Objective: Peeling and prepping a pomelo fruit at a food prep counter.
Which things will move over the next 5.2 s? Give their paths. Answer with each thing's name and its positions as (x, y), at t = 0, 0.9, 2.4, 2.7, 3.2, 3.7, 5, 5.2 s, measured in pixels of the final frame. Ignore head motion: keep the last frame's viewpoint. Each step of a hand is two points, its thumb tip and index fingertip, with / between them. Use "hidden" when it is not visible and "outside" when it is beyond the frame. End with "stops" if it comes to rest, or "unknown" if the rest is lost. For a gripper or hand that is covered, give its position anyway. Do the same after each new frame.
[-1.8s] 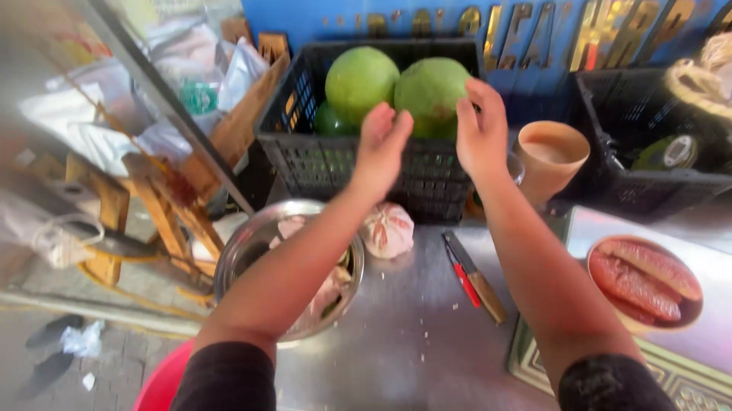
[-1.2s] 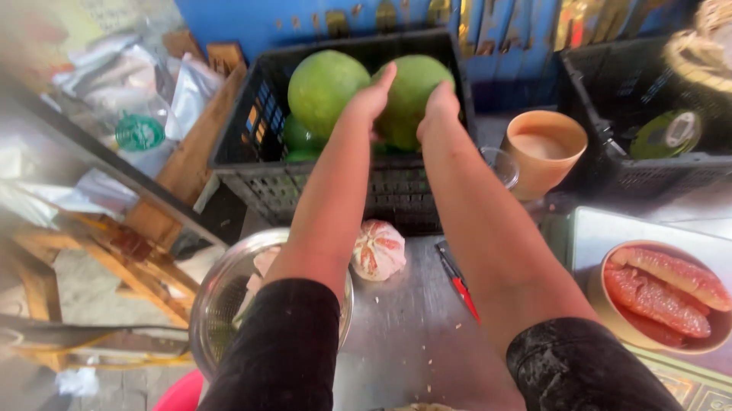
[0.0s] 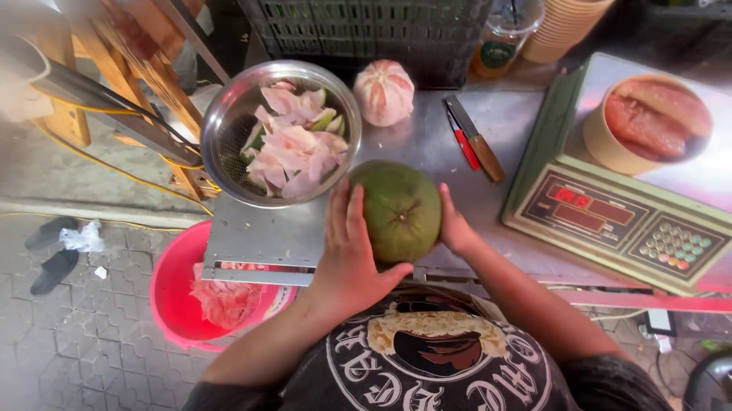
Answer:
large green pomelo: (395, 212) (406, 199) (396, 189) (393, 191) (391, 192) (395, 195) (398, 209) (406, 213)
wooden-handled knife: (474, 137) (478, 133) (452, 209) (439, 214) (434, 204) (434, 205) (440, 210) (444, 202)
left hand: (408, 267)/(355, 186) (412, 230)/(398, 153) (405, 224)/(386, 145) (406, 219)/(382, 145) (406, 209)/(378, 144) (408, 213)/(384, 150) (409, 227)/(377, 162) (422, 236)/(391, 166)
right hand: (446, 186)/(414, 207) (478, 145)/(489, 138) (456, 227)/(460, 228) (442, 235)/(452, 222) (436, 224)/(447, 217) (435, 223)/(449, 219) (442, 228)/(455, 214) (451, 218)/(466, 212)

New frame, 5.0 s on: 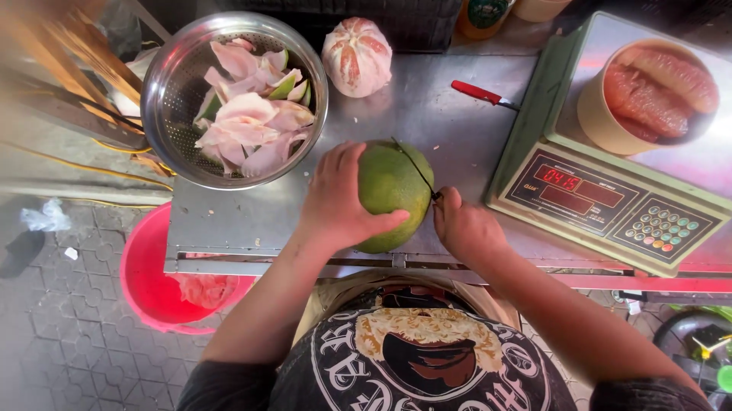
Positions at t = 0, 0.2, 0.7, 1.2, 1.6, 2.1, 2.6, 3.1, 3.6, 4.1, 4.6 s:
large green pomelo: (387, 194) (396, 198) (387, 197) (383, 193) (374, 189) (373, 185) (341, 221) (338, 230) (347, 214) (385, 181) (388, 182)
wooden-handled knife: (432, 192) (437, 183) (433, 199) (427, 189) (420, 180) (423, 175) (440, 156) (449, 71) (390, 162) (461, 189) (438, 201)
round pomelo rind cap: hidden hidden hidden hidden hidden hidden (468, 151) (413, 139) (230, 162) stops
left hand: (401, 215)/(361, 144) (416, 224)/(376, 148) (400, 206)/(368, 144) (395, 203)/(358, 141) (386, 191)/(344, 137) (382, 189)/(343, 133) (330, 259)/(295, 193) (337, 276)/(278, 225) (334, 245)/(288, 201) (366, 168)/(365, 128) (417, 224)/(362, 143)
right hand: (435, 209)/(448, 193) (445, 199)/(460, 191) (432, 221)/(444, 209) (427, 205)/(442, 196) (422, 194)/(435, 187) (422, 195)/(436, 184) (434, 192)/(452, 179) (438, 111)/(450, 91) (381, 189)/(394, 187) (480, 195)/(450, 203) (445, 218)/(456, 205)

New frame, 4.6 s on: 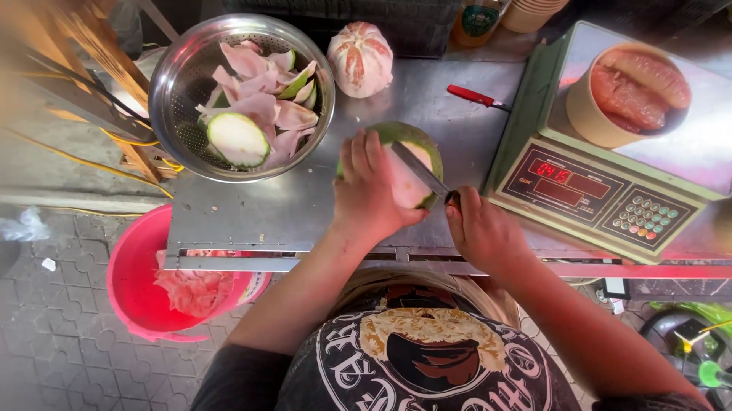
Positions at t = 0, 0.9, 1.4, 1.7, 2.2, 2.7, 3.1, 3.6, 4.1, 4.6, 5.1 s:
wooden-handled knife: (443, 191) (439, 167) (442, 168) (440, 163) (439, 174) (436, 193) (449, 207) (431, 191) (426, 168) (436, 174) (435, 207)
left hand: (422, 214)/(370, 131) (422, 217)/(371, 133) (416, 218)/(375, 128) (413, 217)/(373, 127) (412, 213)/(374, 124) (410, 209)/(377, 121) (383, 207)/(373, 114) (416, 222)/(356, 137) (413, 226)/(356, 143) (413, 223)/(354, 139) (395, 215)/(357, 117)
right hand: (450, 207)/(460, 196) (446, 172)/(451, 176) (449, 172)/(448, 193) (444, 168)/(443, 195) (443, 178)/(440, 205) (431, 181)/(436, 205) (456, 200)/(447, 226) (435, 203)/(449, 189) (432, 179)/(443, 177) (438, 176)/(433, 195) (439, 195)/(434, 223)

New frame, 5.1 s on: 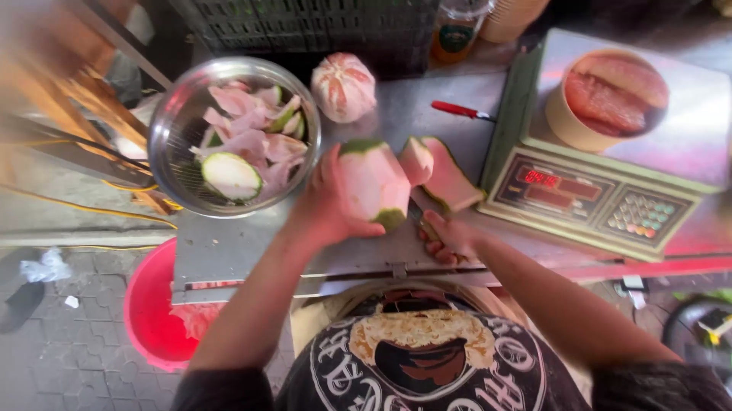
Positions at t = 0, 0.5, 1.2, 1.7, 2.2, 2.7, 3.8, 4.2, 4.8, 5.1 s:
wooden-handled knife: (423, 220) (445, 213) (412, 199) (423, 188) (416, 180) (421, 209) (478, 186) (519, 142) (355, 89) (406, 96)
pomelo rind strip: (452, 180) (452, 180) (452, 180) (452, 180) (452, 180) hidden (422, 125) (412, 122) (270, 142) (194, 153)
wide pomelo rind strip: (416, 161) (416, 161) (416, 161) (416, 161) (416, 161) (416, 161) (478, 151) (450, 138) (259, 133) (259, 133)
pomelo rind strip: hidden hidden hidden hidden hidden (447, 184) (434, 161) (441, 149) hidden hidden
left hand: (379, 231)/(334, 143) (365, 239)/(364, 146) (392, 231)/(331, 167) (393, 230)/(326, 169) (389, 236)/(334, 164) (382, 232)/(325, 168) (409, 147)/(406, 94) (410, 109)/(408, 105) (252, 111)/(232, 84) (304, 152)/(294, 127)
right hand: (426, 208)/(425, 236) (453, 215)/(444, 239) (416, 210)/(428, 185) (423, 191)/(430, 202) (422, 183)/(426, 189) (425, 206)/(425, 233) (453, 195)/(473, 182) (468, 167)/(481, 163) (328, 83)/(331, 81) (383, 85)/(388, 79)

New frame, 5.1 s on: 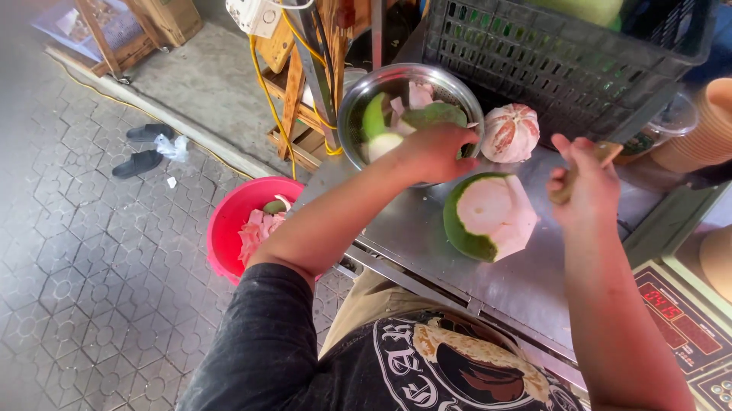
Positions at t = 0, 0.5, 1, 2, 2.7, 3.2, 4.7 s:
large green pomelo: (489, 216) (492, 221) (499, 238) (499, 243) (503, 238) (498, 232) (491, 238)
wooden-handled knife: (589, 169) (546, 193) (563, 277) (567, 280) (520, 251) (519, 239) (553, 260)
left hand: (474, 164)/(476, 141) (490, 243)/(452, 198) (497, 259)/(494, 188) (496, 276)/(473, 193) (499, 275)/(475, 190) (499, 270)/(480, 189) (486, 263)/(503, 187)
right hand: (574, 149)/(580, 146) (532, 203)/(531, 212) (556, 284)/(539, 274) (566, 289)/(568, 271) (522, 265)/(535, 260) (522, 252)/(539, 257) (555, 272)/(529, 275)

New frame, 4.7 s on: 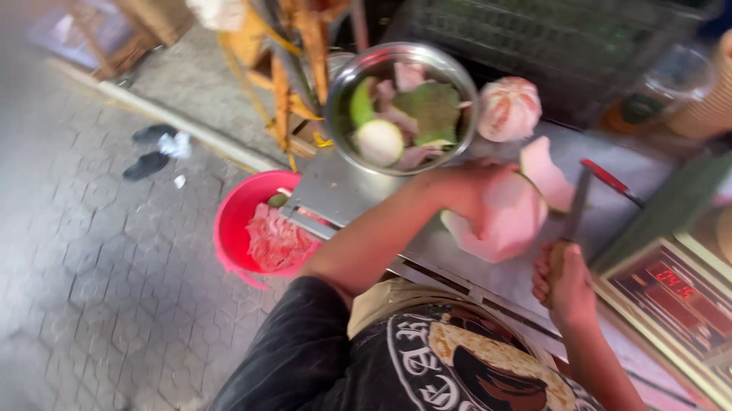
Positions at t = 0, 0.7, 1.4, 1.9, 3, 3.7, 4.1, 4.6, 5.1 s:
large green pomelo: (501, 217) (509, 235) (522, 228) (522, 226) (516, 230) (494, 208) stops
wooden-handled knife: (568, 234) (568, 257) (521, 254) (527, 246) (522, 257) (583, 288) (585, 298) (594, 292) (561, 193)
curved pomelo rind strip: (546, 174) (546, 174) (546, 174) (546, 174) (546, 174) (546, 174) (537, 185) (418, 73) (407, 88)
curved pomelo rind strip: hidden hidden hidden hidden hidden (543, 176) (526, 180) (463, 127) (397, 71)
left hand: (496, 244)/(510, 162) (511, 270)/(483, 186) (517, 272)/(498, 185) (519, 267)/(498, 184) (501, 265)/(490, 182) (523, 165)/(553, 133) (499, 165)/(516, 157) (417, 109)/(394, 69) (475, 234)/(440, 182)
right hand: (571, 247)/(544, 252) (573, 274)/(579, 265) (521, 271)/(539, 269) (527, 258)/(545, 261) (528, 244)/(513, 267) (594, 298)/(565, 308) (594, 308)/(565, 325) (601, 300)/(572, 312) (563, 206)/(543, 206)

